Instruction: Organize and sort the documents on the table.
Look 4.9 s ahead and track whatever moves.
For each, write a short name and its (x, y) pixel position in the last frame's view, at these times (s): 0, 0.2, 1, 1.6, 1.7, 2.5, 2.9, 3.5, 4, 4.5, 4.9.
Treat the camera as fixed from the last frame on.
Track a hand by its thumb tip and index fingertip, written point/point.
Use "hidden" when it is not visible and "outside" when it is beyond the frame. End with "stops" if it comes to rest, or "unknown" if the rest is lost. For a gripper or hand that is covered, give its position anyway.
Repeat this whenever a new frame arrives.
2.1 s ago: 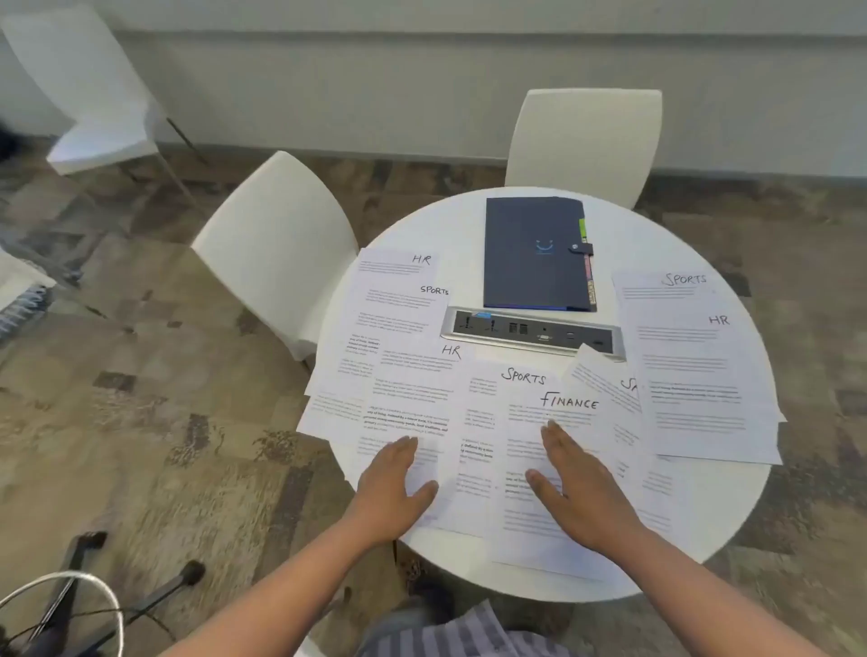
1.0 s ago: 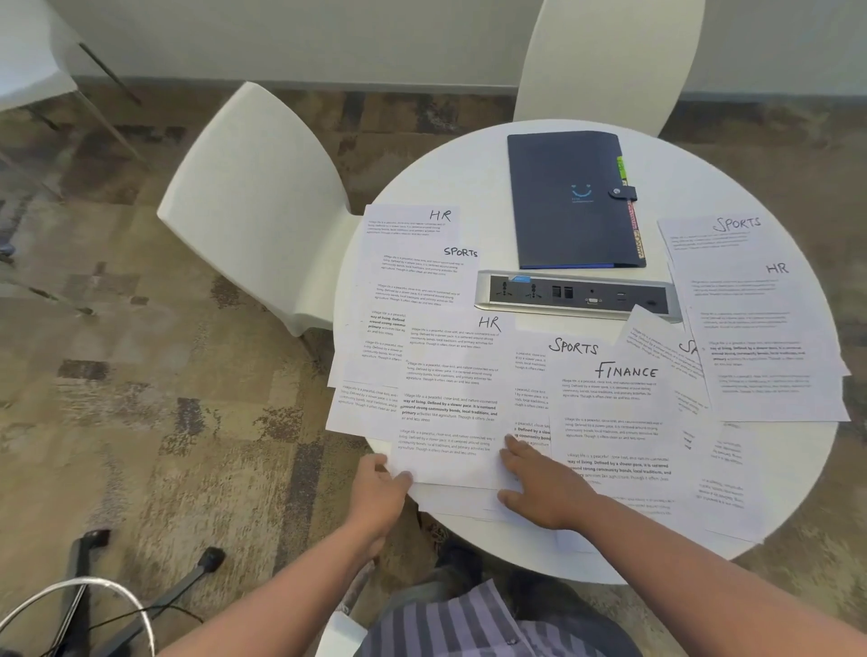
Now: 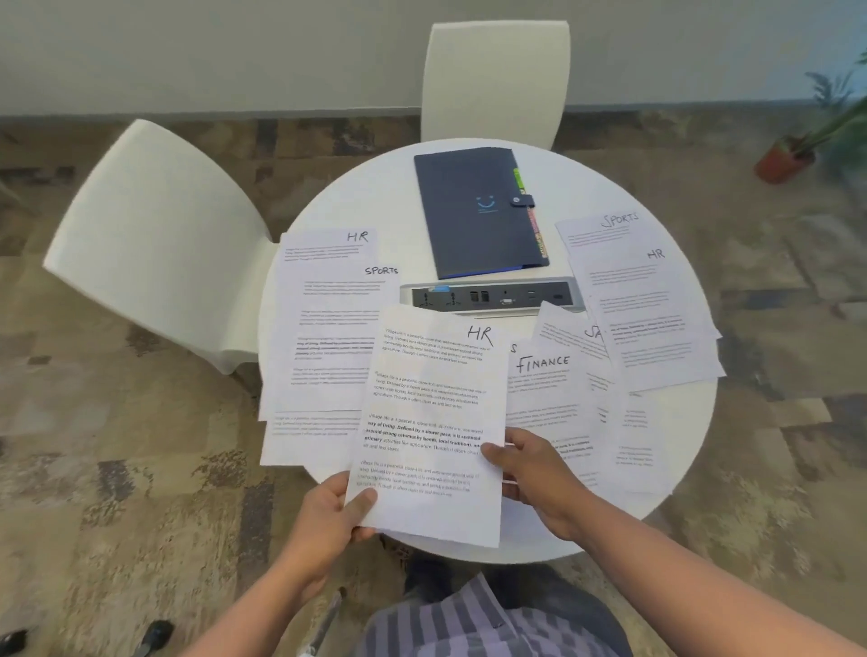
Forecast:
HR sheet: (433, 423) (479, 422) (624, 417) (608, 402) (614, 396) (645, 387) (643, 384) (608, 363) (607, 382) (682, 361) (689, 403)
HR sheet: (648, 314) (648, 314) (648, 314) (648, 314) (648, 314) (660, 320) (688, 291) (628, 304) (621, 321) (639, 353) (650, 405)
left hand: (375, 494)/(384, 474) (429, 486)/(432, 470) (587, 451)/(583, 450) (580, 428)/(578, 417) (584, 422)/(584, 412) (634, 420)/(628, 413) (628, 417)/(631, 409) (637, 408)/(629, 381) (640, 408)/(636, 387) (671, 401)/(663, 385) (653, 429)/(656, 409)
right hand: (490, 444)/(483, 436) (536, 449)/(521, 441) (673, 425)/(660, 420) (691, 398)/(683, 393) (711, 388)/(705, 382) (730, 367)/(743, 375) (768, 339)/(765, 335) (743, 339)/(732, 338) (721, 341)/(701, 327) (718, 356)/(706, 340) (712, 381)/(717, 373)

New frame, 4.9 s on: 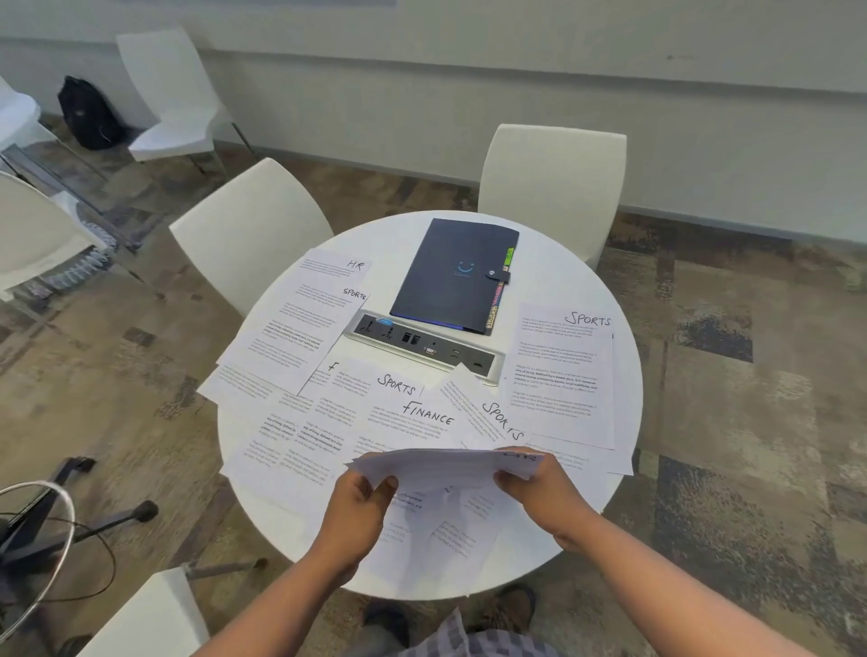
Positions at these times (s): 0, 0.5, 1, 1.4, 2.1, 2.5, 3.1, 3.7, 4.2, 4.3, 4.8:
HR sheet: (444, 474) (438, 473) (376, 448) (281, 458) (308, 429) (337, 402) (316, 367) (308, 360) (316, 369) (318, 369) (332, 367)
HR sheet: (444, 474) (438, 473) (379, 448) (300, 454) (322, 430) (349, 404) (324, 372) (314, 364) (321, 373) (323, 372) (338, 371)
ADMIN sheet: hidden hidden hidden hidden hidden hidden hidden (262, 320) (263, 311) (260, 303) (222, 244)
left hand: (391, 475)/(400, 458) (390, 480)/(397, 459) (320, 453)/(324, 439) (221, 476)/(238, 471) (238, 467)/(251, 461) (237, 442)/(243, 438) (216, 350)/(214, 343) (223, 339)/(225, 341) (229, 325)/(230, 328) (224, 314)/(223, 319) (171, 250)/(183, 249)
right hand: (497, 474)/(482, 458) (488, 471)/(480, 455) (434, 465)/(424, 463) (323, 477)/(319, 469) (351, 450)/(344, 442) (372, 425)/(366, 417) (336, 388)/(332, 382) (321, 381)/(324, 375) (329, 391)/(332, 386) (331, 391)/(333, 385) (344, 392)/(346, 386)

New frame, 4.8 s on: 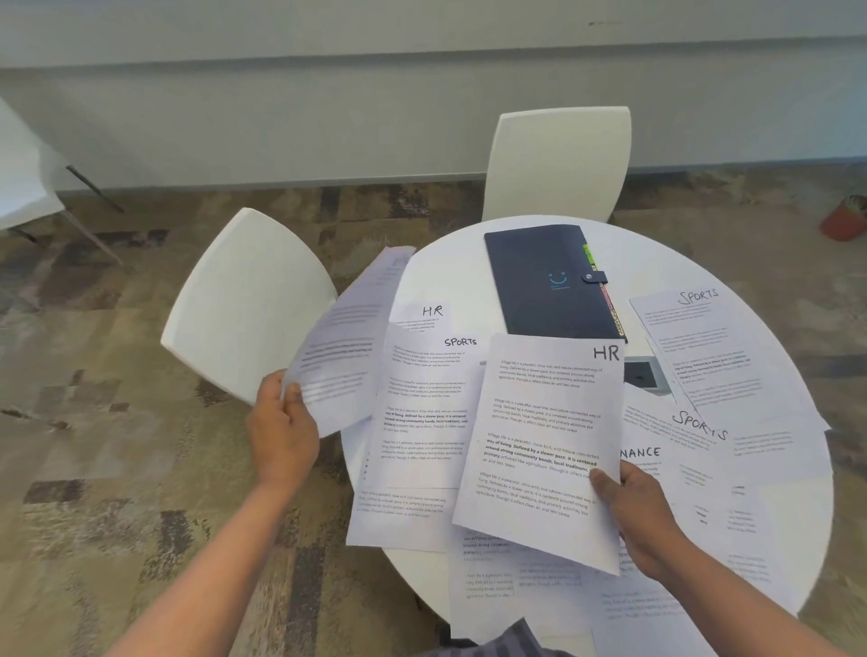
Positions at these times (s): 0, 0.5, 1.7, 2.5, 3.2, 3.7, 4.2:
HR sheet: (546, 448) (571, 432) (528, 446) (517, 443) (539, 453) (585, 459) (716, 489)
HR sheet: (546, 448) (571, 432) (528, 446) (517, 443) (539, 453) (585, 459) (712, 481)
HR sheet: (416, 318) (416, 318) (416, 318) (371, 344) (387, 311) (453, 287) (600, 405)
ADMIN sheet: (345, 350) (407, 420) (415, 450) (414, 461) stops
left hand: (291, 386)/(299, 377) (348, 460)/(355, 454) (355, 431)/(329, 429) (332, 442)/(347, 429) (348, 370)/(349, 378) (435, 347)/(448, 340) (576, 464)/(579, 446)
right hand: (595, 474)/(585, 464) (623, 468)/(615, 454) (576, 472)/(566, 463) (565, 467)/(555, 459) (592, 483)/(582, 474) (642, 494)/(632, 483) (714, 504)/(703, 494)

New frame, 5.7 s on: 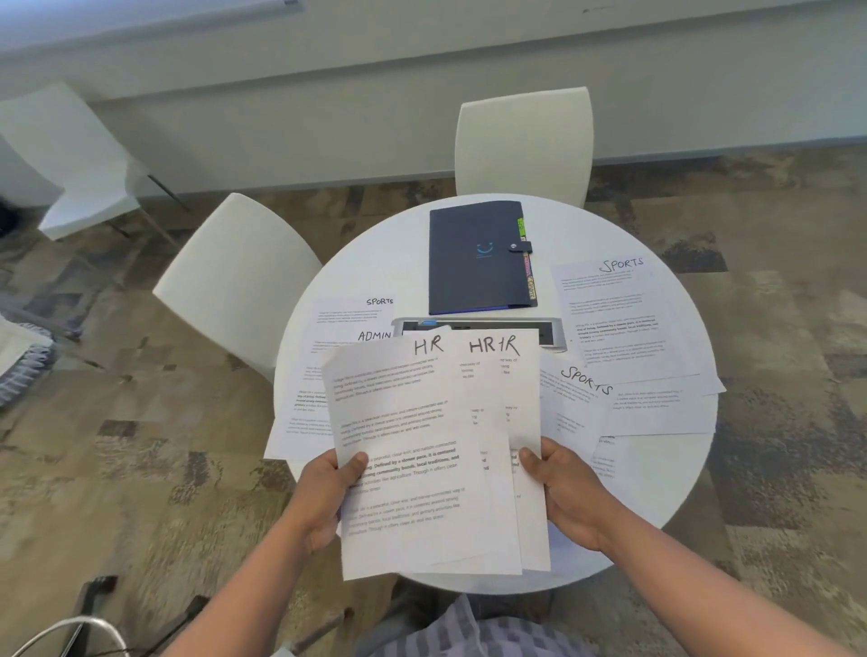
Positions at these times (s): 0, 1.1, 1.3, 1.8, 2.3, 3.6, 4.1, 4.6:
HR sheet: (523, 447) (549, 391) (537, 379) (503, 368) (517, 367) (523, 385) (539, 401) (534, 407)
HR sheet: (413, 454) (478, 425) (471, 409) (443, 397) (456, 395) (457, 411) (469, 425) (465, 428)
ADMIN sheet: (322, 390) (334, 393) (339, 396) (342, 394) (338, 344) (335, 327) (336, 320) (337, 321)
SPORTS sheet: (352, 314) (352, 314) (352, 314) (358, 311) (355, 273) (359, 258) (273, 334) (273, 334)
left hand: (367, 457)/(375, 455) (333, 425)/(307, 422) (302, 418)/(262, 425) (272, 423)/(274, 426) (270, 369)/(275, 369) (262, 343)/(266, 341) (271, 349)/(279, 339) (276, 360)/(267, 353)
right hand: (520, 453)/(502, 448) (515, 443)/(509, 428) (502, 430)/(501, 415) (470, 416)/(468, 400) (481, 417)/(480, 402) (483, 434)/(483, 421) (496, 450)/(497, 434) (493, 452)/(495, 436)

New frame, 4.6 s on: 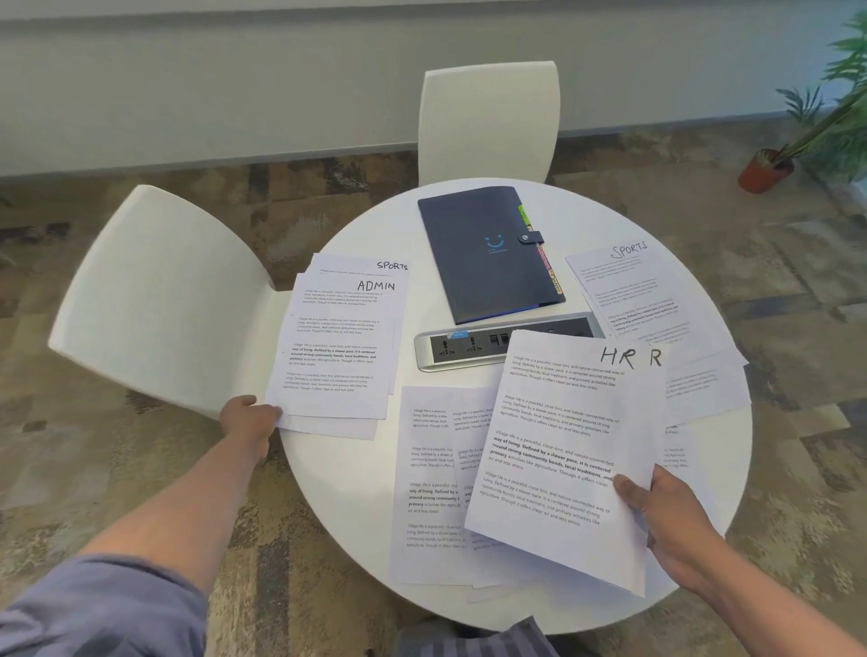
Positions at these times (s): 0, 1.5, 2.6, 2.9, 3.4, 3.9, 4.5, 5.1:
HR sheet: (652, 423) (619, 398) (633, 411) (633, 409) (639, 408) (622, 400) (612, 395) (612, 402)
HR sheet: (561, 455) (532, 440) (547, 448) (548, 444) (554, 445) (541, 437) (534, 435) (533, 443)
ADMIN sheet: (335, 344) (340, 285) stops
SPORTS sheet: (363, 265) (363, 265) (363, 265) (363, 265) (287, 353) (289, 337) (276, 290) (299, 322)
left hand: (279, 412)/(258, 403) (141, 343)/(158, 339) (279, 447)/(291, 437) (280, 422)/(271, 430) (261, 390)/(270, 383) (257, 376)/(257, 357) (216, 332)/(224, 331) (233, 385)/(230, 381)
right hand: (616, 480)/(608, 460) (586, 460)/(576, 443) (601, 470)/(594, 455) (600, 467)/(592, 451) (603, 463)/(594, 448) (589, 454)/(578, 440) (582, 451)/(573, 438) (584, 461)/(573, 447)

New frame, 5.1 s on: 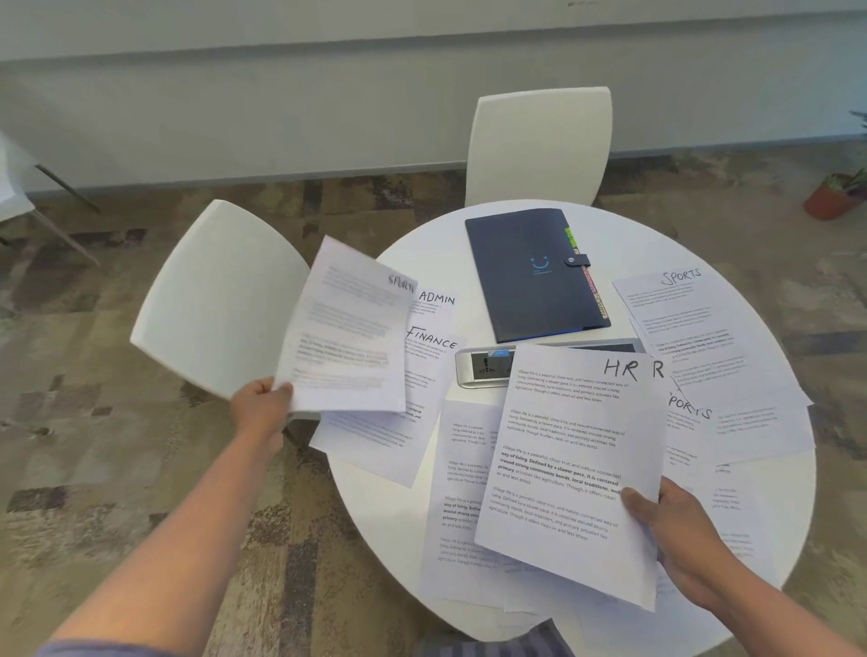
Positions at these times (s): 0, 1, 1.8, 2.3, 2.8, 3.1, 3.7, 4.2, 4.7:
HR sheet: (658, 433) (665, 457) (664, 449) (661, 434) (663, 438) (679, 441) (743, 465) (770, 478) (732, 471)
HR sheet: (573, 469) (578, 493) (576, 483) (574, 467) (577, 468) (597, 472) (660, 502) (693, 519) (663, 520)
SPORTS sheet: (348, 332) (377, 437) (366, 416) (385, 392) (378, 371) stops
FINANCE sheet: (392, 424) (392, 424) (392, 424) (412, 306) (407, 295) stops
printed sheet marked F: (458, 499) (458, 499) (458, 499) (458, 499) (458, 499) (458, 499) (474, 508) (479, 539) (484, 533)
SPORTS sheet: hidden hidden hidden (494, 469) (494, 469) (494, 469) (494, 469) (493, 503) (493, 502)
left hand: (286, 387)/(283, 383) (303, 466)/(303, 466) (311, 436)/(308, 437) (332, 400)/(325, 400) (324, 385)/(315, 380) (385, 420)/(369, 399) (482, 557)/(442, 532) (503, 596)/(437, 575) (467, 602)/(476, 594)
right hand: (626, 492)/(615, 476) (632, 516)/(622, 500) (631, 506)/(619, 490) (628, 490)/(616, 474) (632, 490)/(619, 476) (656, 495)/(644, 481) (725, 522)/(711, 507) (752, 535)/(740, 521) (720, 531)/(703, 517)

